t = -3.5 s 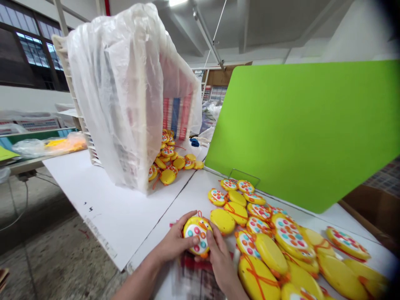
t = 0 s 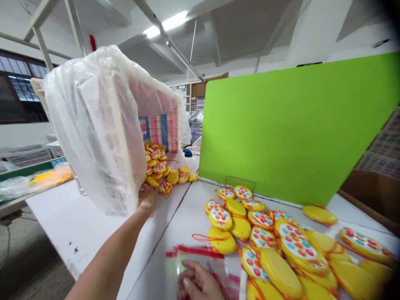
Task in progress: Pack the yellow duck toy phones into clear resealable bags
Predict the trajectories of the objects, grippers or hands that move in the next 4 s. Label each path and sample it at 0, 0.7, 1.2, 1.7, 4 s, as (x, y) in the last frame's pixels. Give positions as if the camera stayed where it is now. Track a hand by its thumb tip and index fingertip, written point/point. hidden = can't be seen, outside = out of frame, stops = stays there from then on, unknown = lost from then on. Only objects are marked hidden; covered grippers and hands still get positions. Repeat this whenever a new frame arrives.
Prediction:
yellow duck toy phone: (144, 191) (195, 259) (190, 265) (187, 270) (267, 226)
left hand: (155, 196)/(158, 189) (192, 261)/(188, 239) (199, 287)/(181, 242) (184, 260)/(183, 249) unknown

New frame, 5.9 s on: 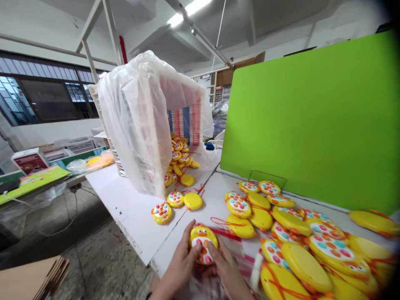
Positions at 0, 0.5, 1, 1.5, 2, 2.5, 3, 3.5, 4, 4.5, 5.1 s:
yellow duck toy phone: (204, 243) (208, 230) (268, 224) stops
yellow duck toy phone: (193, 201) (193, 201) (194, 199) (205, 222) (202, 244) (201, 243) (200, 246) (227, 208) (322, 254) stops
yellow duck toy phone: (187, 179) (187, 179) (187, 179) (187, 179) (187, 179) (187, 179) (187, 179) (187, 179) (187, 176) (192, 195) (204, 239)
left hand: (201, 244)/(194, 221) (204, 223)/(203, 216) (212, 207)/(205, 189) (198, 213)/(197, 208) (203, 242)/(199, 224) (211, 259)/(196, 222) (197, 237)/(199, 231) (226, 211)/(219, 197) (202, 181)/(196, 171) unknown
right hand: (209, 240)/(205, 234) (207, 241)/(209, 225) (209, 240)/(207, 230) (217, 234)/(211, 227) (207, 239)/(204, 236) (209, 238)/(203, 235) (204, 241)/(201, 236) (206, 242)/(202, 229) (201, 244)/(199, 232) (202, 241)/(199, 231) (211, 236)/(206, 230)

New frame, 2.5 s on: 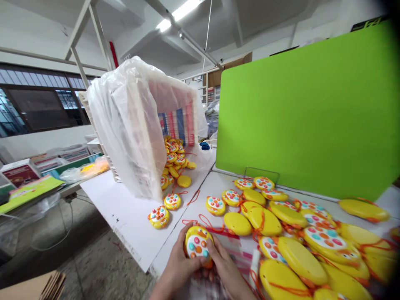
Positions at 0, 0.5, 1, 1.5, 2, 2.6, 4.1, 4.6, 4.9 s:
yellow duck toy phone: (199, 245) (199, 248) (223, 207) (318, 247) stops
yellow duck toy phone: (184, 181) (184, 181) (184, 181) (185, 177) (191, 195) (205, 240) (201, 246) (201, 249) (197, 250)
left hand: (209, 260)/(193, 224) (194, 239)/(197, 232) (221, 210)/(215, 197) (199, 182)/(192, 172) unknown
right hand: (207, 240)/(202, 237) (202, 243)/(199, 238) (203, 244)/(199, 230) (199, 245)/(197, 234) (200, 242)/(197, 233) (208, 237)/(203, 231) unknown

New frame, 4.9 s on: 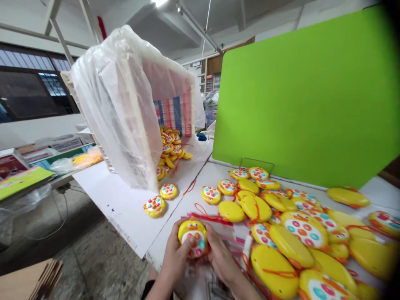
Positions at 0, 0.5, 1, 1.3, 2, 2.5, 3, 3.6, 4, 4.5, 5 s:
yellow duck toy phone: (193, 238) (205, 270) (203, 275) (200, 276) (198, 278) stops
left hand: (193, 233)/(189, 222) (213, 276)/(205, 248) (214, 285)/(205, 252) (214, 292)/(204, 255) (214, 289)/(208, 257) (215, 289)/(208, 257) stops

